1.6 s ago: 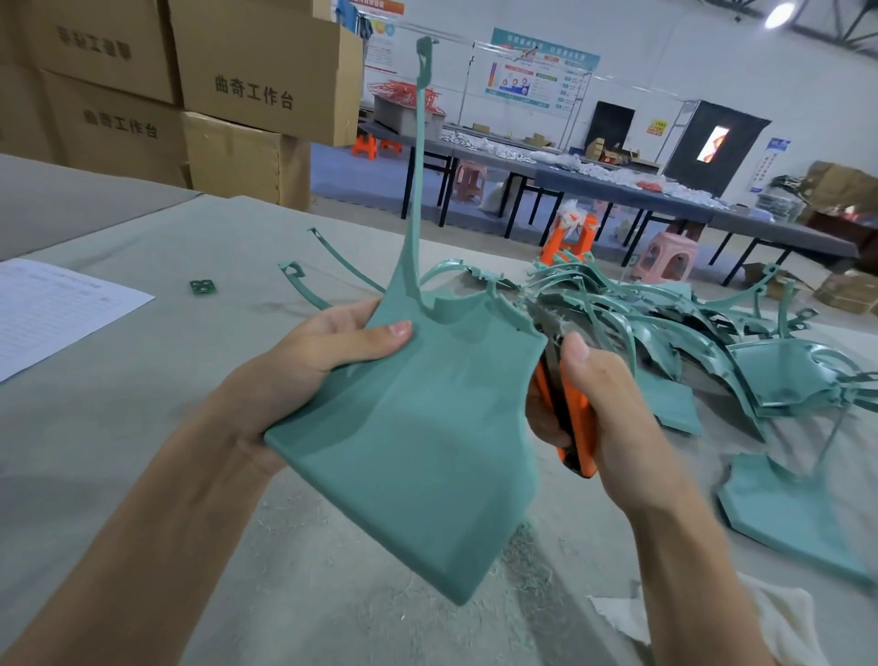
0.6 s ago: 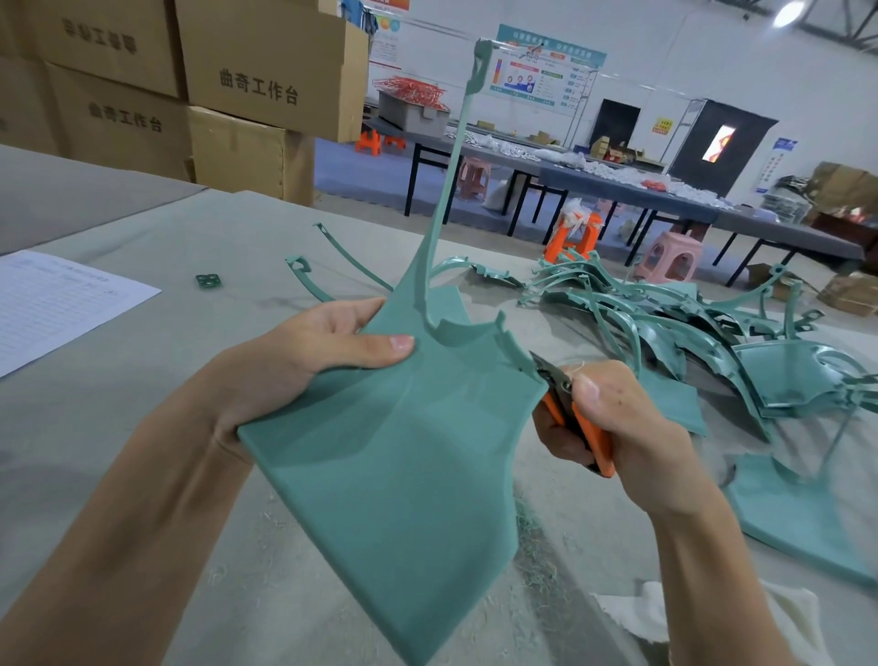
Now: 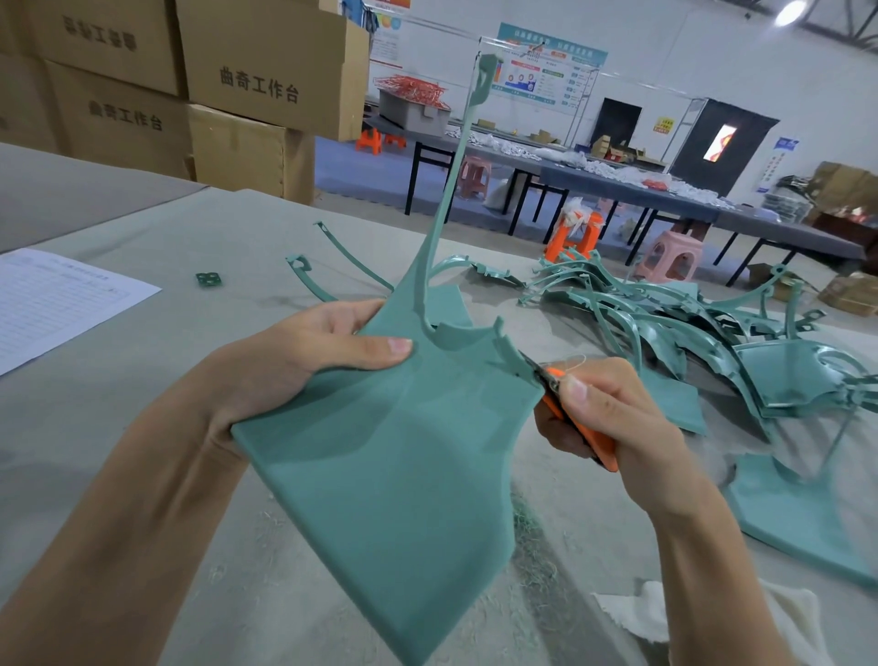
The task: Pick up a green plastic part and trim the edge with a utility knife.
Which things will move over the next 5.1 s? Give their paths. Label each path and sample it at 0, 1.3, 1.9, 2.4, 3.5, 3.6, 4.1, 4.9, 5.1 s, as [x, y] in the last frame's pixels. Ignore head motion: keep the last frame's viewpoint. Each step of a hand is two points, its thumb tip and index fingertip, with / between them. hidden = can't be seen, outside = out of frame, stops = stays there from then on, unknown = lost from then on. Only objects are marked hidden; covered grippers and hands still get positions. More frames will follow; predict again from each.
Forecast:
green plastic part with long arm: [405, 450] [409, 453] [404, 443] [404, 446] [418, 383] [421, 390] [426, 355] stops
orange utility knife: [576, 416] [573, 395] [591, 377] [586, 378] [578, 377] [569, 382] [553, 387] [507, 378] [516, 412]
left hand: [410, 354]/[452, 347] [414, 359]/[453, 351] [422, 363]/[445, 333] [422, 366]/[446, 333] [395, 318]/[418, 291] [404, 319]/[425, 298] [391, 289]/[417, 314] [411, 299]/[426, 344] [401, 287]/[425, 330]
right hand: [546, 371]/[563, 444] [549, 340]/[532, 400] [504, 379]/[512, 379] [522, 358]/[530, 378] [508, 361]/[513, 373] [501, 370]/[515, 382] [548, 325]/[480, 385] [494, 352]/[502, 427] [503, 368]/[490, 448]

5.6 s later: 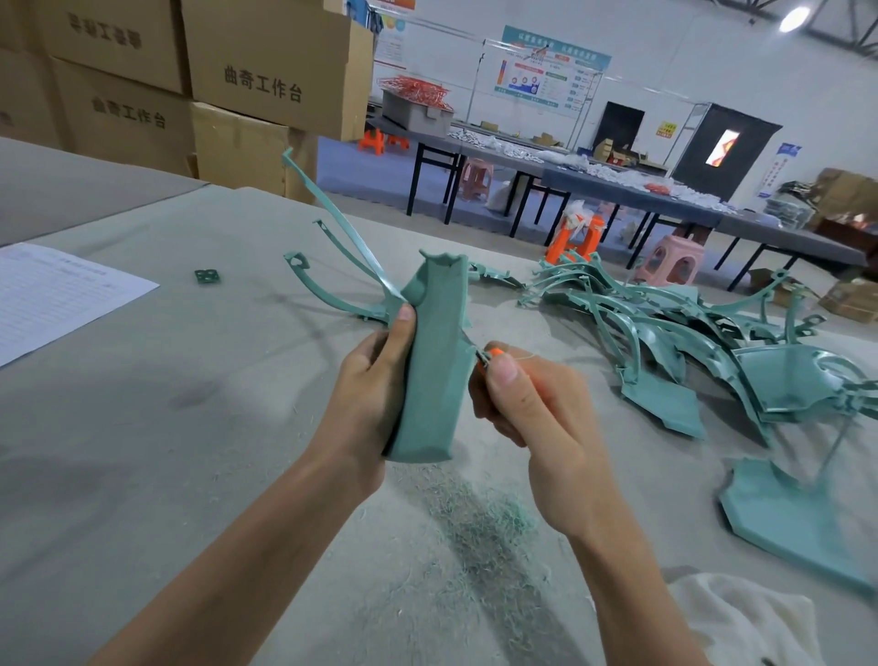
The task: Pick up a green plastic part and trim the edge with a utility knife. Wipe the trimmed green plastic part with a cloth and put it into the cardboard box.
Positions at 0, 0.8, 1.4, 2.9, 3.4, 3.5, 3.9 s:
green plastic part with long arm: [432, 364] [443, 376] [430, 381] [463, 409] [387, 448] [394, 461] [423, 400]
orange utility knife: [497, 363] [557, 383] [581, 393] [626, 548] stops
white cloth: [748, 621] [748, 621] [748, 621] [735, 637] [400, 362] [426, 376] [476, 304]
left hand: [412, 305]/[430, 341] [411, 291]/[425, 312] [403, 283]/[397, 293] [438, 351]/[441, 343] [416, 386]/[435, 375] [426, 405]/[459, 380] [444, 332]/[470, 335]
right hand: [487, 351]/[497, 425] [501, 346]/[515, 403] [516, 386]/[500, 399] [747, 658]/[752, 602] [393, 422]/[387, 368] [397, 427]/[416, 402] [468, 371]/[474, 296]

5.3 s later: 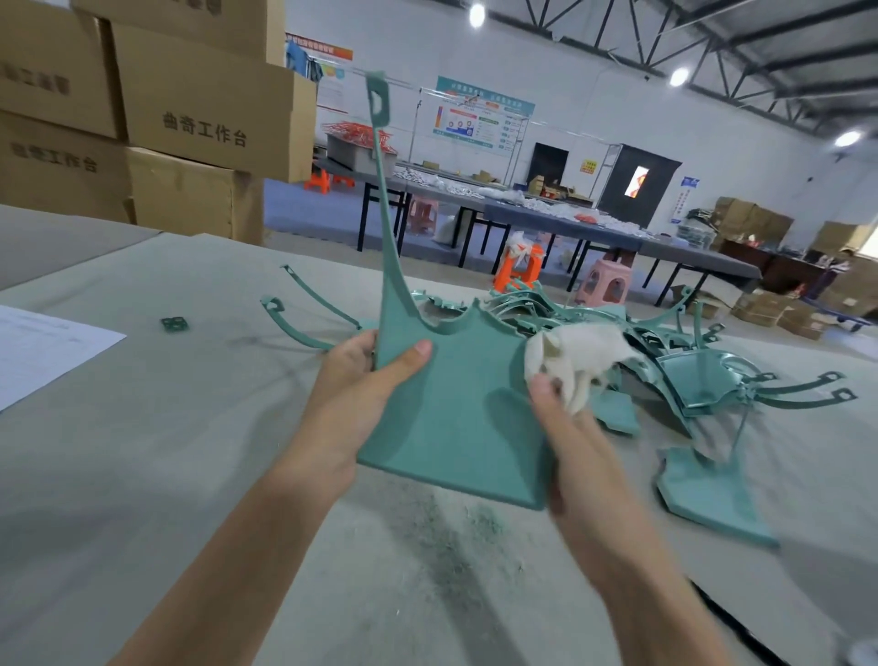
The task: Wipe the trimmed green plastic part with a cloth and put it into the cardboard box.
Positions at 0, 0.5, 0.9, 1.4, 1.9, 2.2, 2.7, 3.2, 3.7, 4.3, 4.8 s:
green plastic part with long arm: [460, 405] [489, 360] [441, 374] [464, 403] [452, 436] [447, 460] [386, 483] [400, 484] [410, 440] [519, 384] [526, 400]
white cloth: [576, 357] [577, 406] [512, 376] [545, 323] [502, 365] [560, 350] [553, 360] [591, 350] [592, 379] [572, 459] [564, 479]
left hand: [432, 344]/[431, 343] [480, 340]/[465, 330] [395, 308]/[507, 343] [464, 422]/[487, 398] [433, 448]/[460, 427] [418, 470]/[443, 460] [341, 485]/[376, 475] [375, 489]/[397, 477] [387, 443]/[416, 421] [503, 407]/[506, 373] [593, 461]/[588, 446]
right hand: [509, 382]/[490, 361] [516, 384]/[509, 403] [469, 377]/[483, 387] [531, 349]/[530, 288] [488, 326]/[483, 347] [619, 299]/[571, 323] [563, 292]/[548, 329] [617, 326]/[598, 333] [616, 378]/[604, 386] [540, 439]/[542, 395] [534, 472]/[539, 453]

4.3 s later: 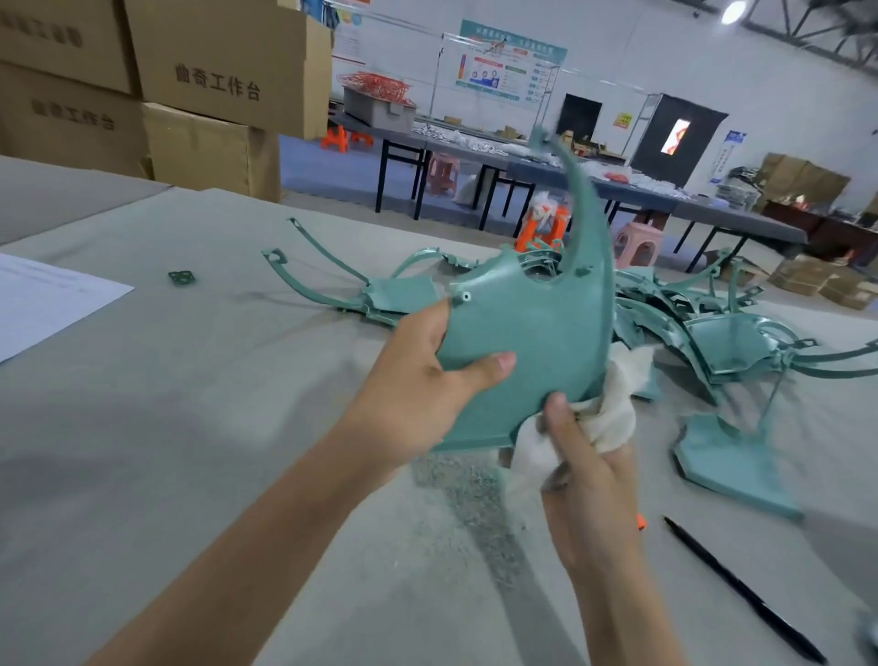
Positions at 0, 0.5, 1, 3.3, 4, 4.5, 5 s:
green plastic part with long arm: [528, 336] [534, 353] [375, 424] hidden hidden hidden hidden
white cloth: [583, 419] [580, 443] [475, 517] hidden hidden hidden [692, 508]
left hand: [509, 360]/[514, 324] [605, 418]/[601, 404] [368, 401]/[384, 389] unknown
right hand: [549, 396]/[554, 350] [541, 431]/[547, 410] [465, 467]/[475, 480] unknown

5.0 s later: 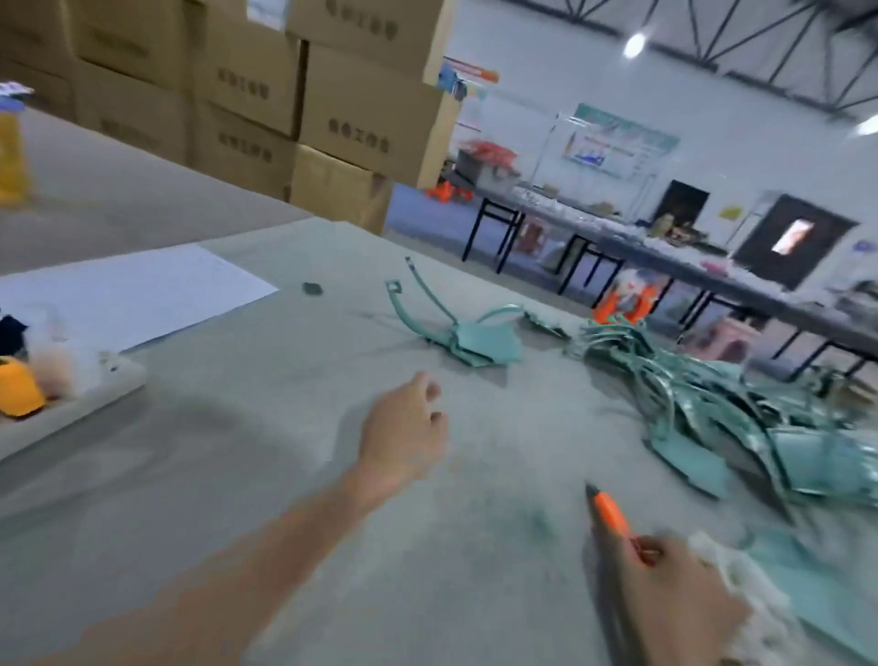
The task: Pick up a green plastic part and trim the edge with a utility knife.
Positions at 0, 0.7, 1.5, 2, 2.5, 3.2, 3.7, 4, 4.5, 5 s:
orange utility knife: hidden [645, 509] [639, 483] [632, 484] [689, 485] [504, 467] [495, 482] [502, 488] [506, 493] [510, 496]
green plastic part with long arm: [466, 352] [460, 352] [478, 307] [574, 413] [570, 470] [472, 482] [447, 431] [450, 441] stops

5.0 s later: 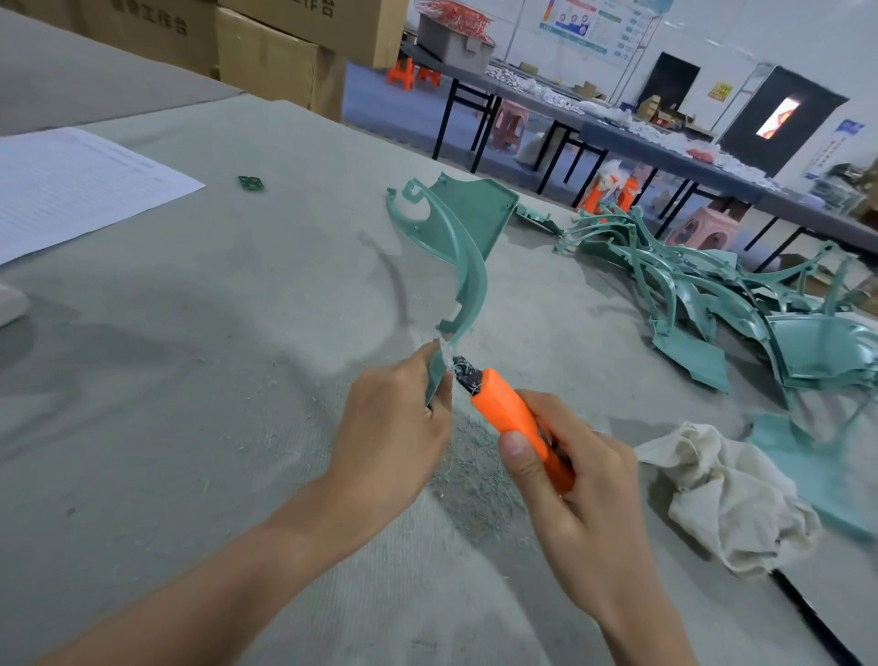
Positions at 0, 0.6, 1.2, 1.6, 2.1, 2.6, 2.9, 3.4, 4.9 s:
orange utility knife: [516, 423] [583, 384] [555, 404] [613, 380] [637, 354] [653, 384] [593, 384] [642, 407] [767, 383]
green plastic part with long arm: [439, 363] [486, 374] [485, 358] [510, 387] [497, 401] [509, 361] [487, 380] [518, 399] [532, 427]
left hand: [438, 374]/[437, 388] [482, 393]/[488, 396] [475, 380]/[462, 415] [500, 399]/[508, 401] [480, 405]/[451, 427] [471, 388]/[509, 359] [426, 413]/[482, 383] [425, 449]/[498, 404] [461, 442]/[526, 422]
right hand: [506, 424]/[493, 421] [581, 384]/[561, 392] [551, 398]/[533, 401] [615, 381]/[589, 396] [640, 350]/[613, 372] [620, 341]/[598, 379] [542, 364]/[555, 422] [582, 402]/[586, 442] [698, 352]/[693, 364]

